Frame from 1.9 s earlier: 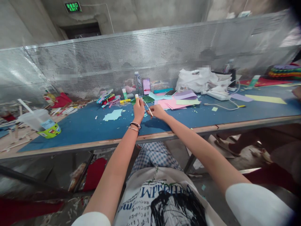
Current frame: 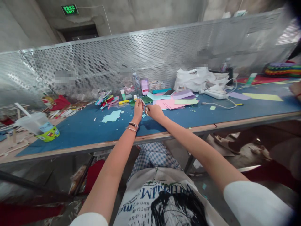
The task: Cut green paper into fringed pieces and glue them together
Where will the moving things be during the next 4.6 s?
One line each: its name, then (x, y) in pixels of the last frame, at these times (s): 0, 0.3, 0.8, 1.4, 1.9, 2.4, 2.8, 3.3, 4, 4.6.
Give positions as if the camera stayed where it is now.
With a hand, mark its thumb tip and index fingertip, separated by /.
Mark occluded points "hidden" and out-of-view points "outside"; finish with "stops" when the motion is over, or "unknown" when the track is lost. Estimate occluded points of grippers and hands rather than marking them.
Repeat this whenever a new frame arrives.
small white-handled scissors: (146, 108) (146, 108) (152, 105) (153, 107) (153, 107) (153, 112) stops
small pale green paper piece: (142, 101) (142, 101) (140, 102) (137, 101) (142, 104) (144, 105) (147, 106) (147, 107) (147, 106) (147, 104)
left hand: (141, 99)/(144, 103) (141, 98)/(143, 103) (138, 98)/(142, 102) (135, 99)/(138, 103) (141, 102)/(143, 105) (144, 103)/(145, 106) (148, 107)/(148, 110) (148, 107)/(148, 110) (147, 107)/(146, 111) (147, 101)/(146, 109)
right hand: (147, 110)/(148, 109) (146, 109)/(148, 110) (150, 105)/(152, 107) (151, 109)/(151, 103) (151, 108)/(154, 103) (153, 113)/(155, 105) (152, 112)/(156, 106) (151, 107)/(152, 108) (148, 108)/(149, 112) (149, 107)/(149, 109)

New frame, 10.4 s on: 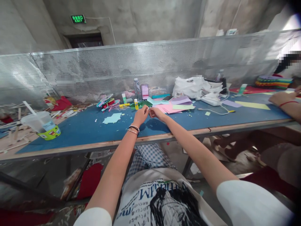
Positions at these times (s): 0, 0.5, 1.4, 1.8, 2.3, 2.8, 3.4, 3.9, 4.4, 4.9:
small pale green paper piece: (149, 109) (149, 109) (149, 109) (149, 109) (143, 105) (150, 107) stops
left hand: (149, 109)/(149, 110) (149, 109)/(149, 110) (149, 109)/(149, 109) (148, 108)/(149, 109) (143, 106)/(144, 105) (149, 112)/(149, 106) stops

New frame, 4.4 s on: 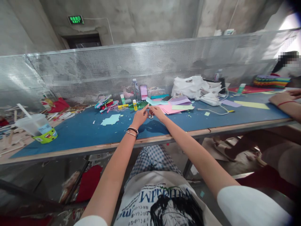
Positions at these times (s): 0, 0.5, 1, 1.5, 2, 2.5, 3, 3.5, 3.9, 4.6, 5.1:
left hand: (148, 112)/(149, 105) (147, 112)/(148, 105) (147, 113)/(149, 106) (147, 113)/(150, 107) (147, 109)/(148, 109) (146, 108)/(147, 111) (145, 108)/(147, 112) (147, 109)/(147, 112) (145, 109)/(147, 113) (146, 109)/(147, 112) (148, 110)/(149, 110)

